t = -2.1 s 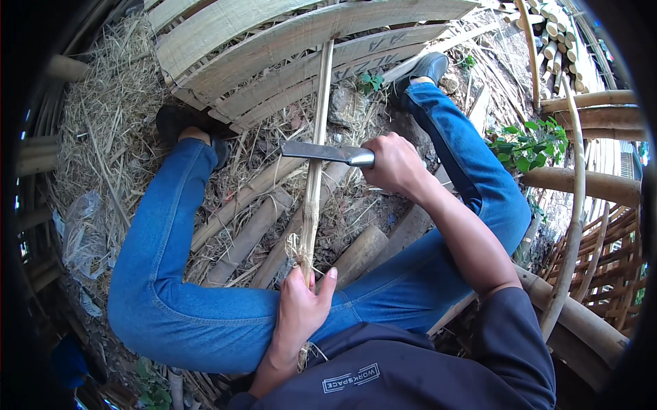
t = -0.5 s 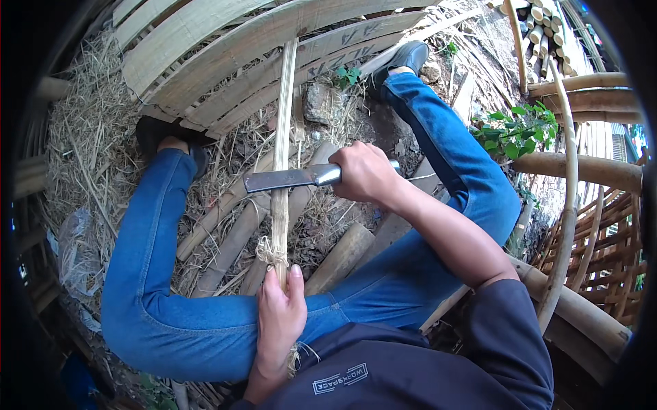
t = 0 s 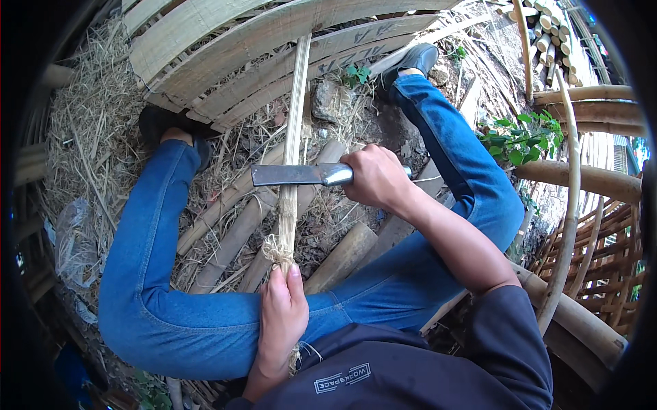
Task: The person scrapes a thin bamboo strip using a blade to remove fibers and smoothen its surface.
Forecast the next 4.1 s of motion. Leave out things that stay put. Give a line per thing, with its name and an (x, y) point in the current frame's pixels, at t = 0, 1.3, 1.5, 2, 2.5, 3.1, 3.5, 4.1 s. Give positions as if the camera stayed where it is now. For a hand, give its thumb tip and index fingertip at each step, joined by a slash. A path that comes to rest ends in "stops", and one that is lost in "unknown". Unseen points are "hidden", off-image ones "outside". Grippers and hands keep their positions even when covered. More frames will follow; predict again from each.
steel knife with metal handle: (320, 174) (320, 160) (332, 141) (319, 182) (326, 155) (327, 158) (333, 150) (340, 134)
left hand: (294, 264)/(292, 275) (293, 264)/(292, 275) (300, 263)/(294, 276) (313, 268)/(294, 279) stops
right hand: (355, 169)/(352, 166) (354, 165)/(351, 164) (356, 155)/(356, 154) (348, 180)/(348, 176) (352, 166)/(352, 163) (354, 162)/(357, 162) (356, 156)/(359, 155) (362, 148)/(359, 143)

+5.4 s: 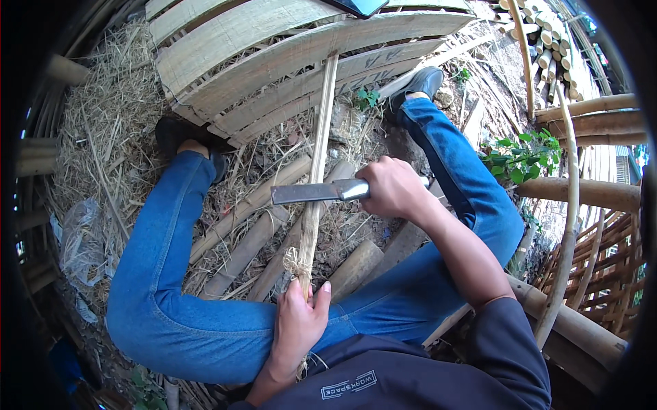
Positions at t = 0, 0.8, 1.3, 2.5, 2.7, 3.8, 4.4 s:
steel knife with metal handle: (337, 191) (352, 171) (350, 174) (353, 153) (348, 168) (353, 170) (356, 180)
right hand: (370, 186)/(369, 180) (388, 180)/(389, 176) (386, 182)/(386, 177) (391, 169)/(392, 165) (389, 172)/(390, 168) (392, 172)/(392, 167) (392, 185)/(394, 179)

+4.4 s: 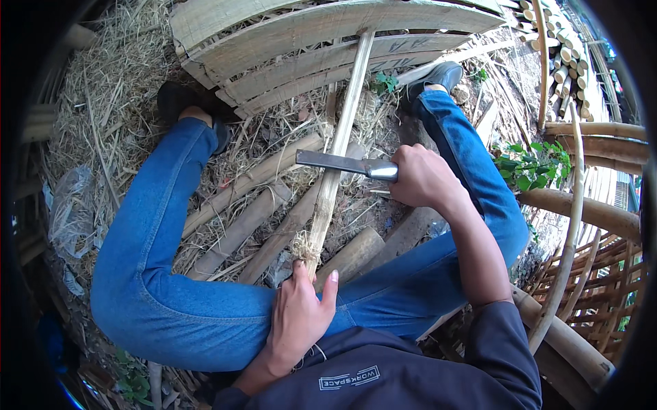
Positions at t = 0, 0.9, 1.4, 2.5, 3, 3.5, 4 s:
steel knife with metal handle: (364, 167) (358, 158) (370, 157) (364, 146) (365, 158) (378, 134) (389, 128)
left hand: (332, 273)/(309, 271) (327, 270)/(315, 287) (328, 294)/(313, 308) (320, 284)/(312, 301) (318, 284)/(308, 301) (321, 287)/(310, 304) (326, 289)/(315, 304)
right hand: (402, 177)/(403, 171) (380, 175)/(386, 165) (394, 165)/(407, 157) (397, 155)/(397, 152) (403, 158)/(401, 154) (409, 153)/(409, 150) (411, 146)/(410, 142)

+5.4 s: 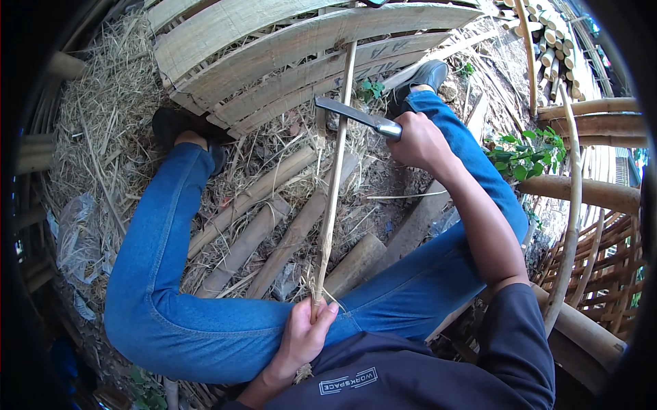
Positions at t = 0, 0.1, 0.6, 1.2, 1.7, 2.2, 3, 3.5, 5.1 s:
steel knife with metal handle: (373, 121) (363, 136) (368, 143) (369, 127) (369, 131) (359, 134) (359, 129) (373, 113) (378, 110)
left hand: (334, 303)/(318, 322) (333, 304)/(317, 322) (338, 300)/(320, 317) (336, 302)/(318, 317) (334, 297)/(322, 310) (322, 294)/(315, 309) (313, 289)/(319, 306) (316, 290)/(319, 306) (319, 296)/(321, 310)
right hand: (391, 141)/(394, 138) (389, 147)/(392, 143) (392, 152)/(395, 151) (396, 144)/(398, 142) (393, 144)/(397, 140) (391, 146)/(393, 140) (388, 143)/(387, 139) (393, 134)/(393, 128) (396, 126)/(400, 124)

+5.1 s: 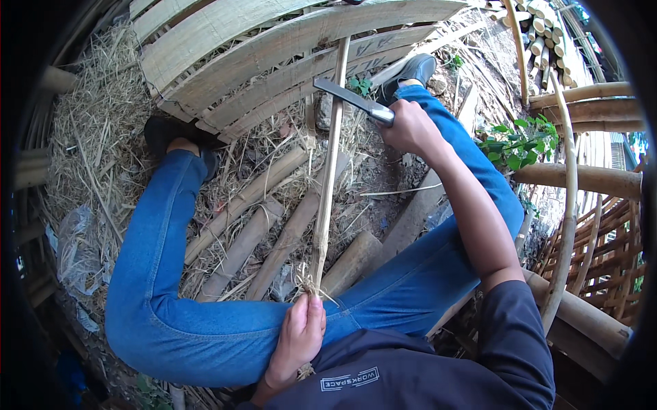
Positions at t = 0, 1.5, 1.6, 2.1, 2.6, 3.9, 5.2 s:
steel knife with metal handle: (369, 107) (366, 106) (361, 109) (374, 94) (371, 101) (376, 89) (357, 100)
right hand: (387, 121)/(391, 120) (374, 124)/(388, 123) (371, 129)/(384, 128) (386, 116)/(398, 115) (388, 117)/(393, 108) (389, 101)/(393, 99) (385, 107)/(384, 98)

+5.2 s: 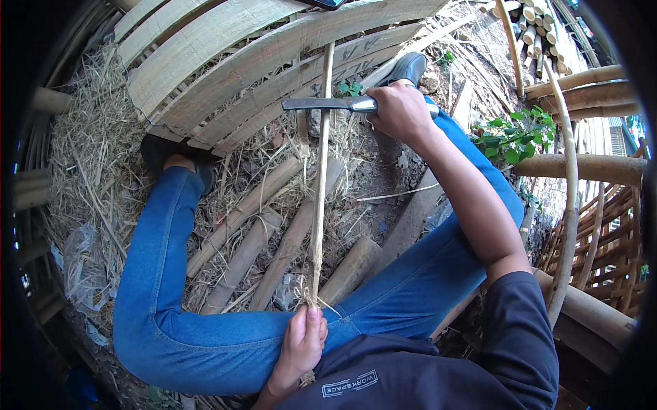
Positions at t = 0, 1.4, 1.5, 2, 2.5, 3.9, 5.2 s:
steel knife with metal handle: (348, 104) (355, 93) (367, 85) (354, 88) (352, 91) (350, 89) (353, 83)
thin bamboo strip: (320, 195) (319, 195) (320, 194) (319, 195) hidden (317, 193) (306, 200)
right hand: (376, 109)/(375, 99) (380, 100)/(378, 94) (382, 98)/(379, 93) (376, 99)/(374, 94) (381, 97)/(377, 89) stops

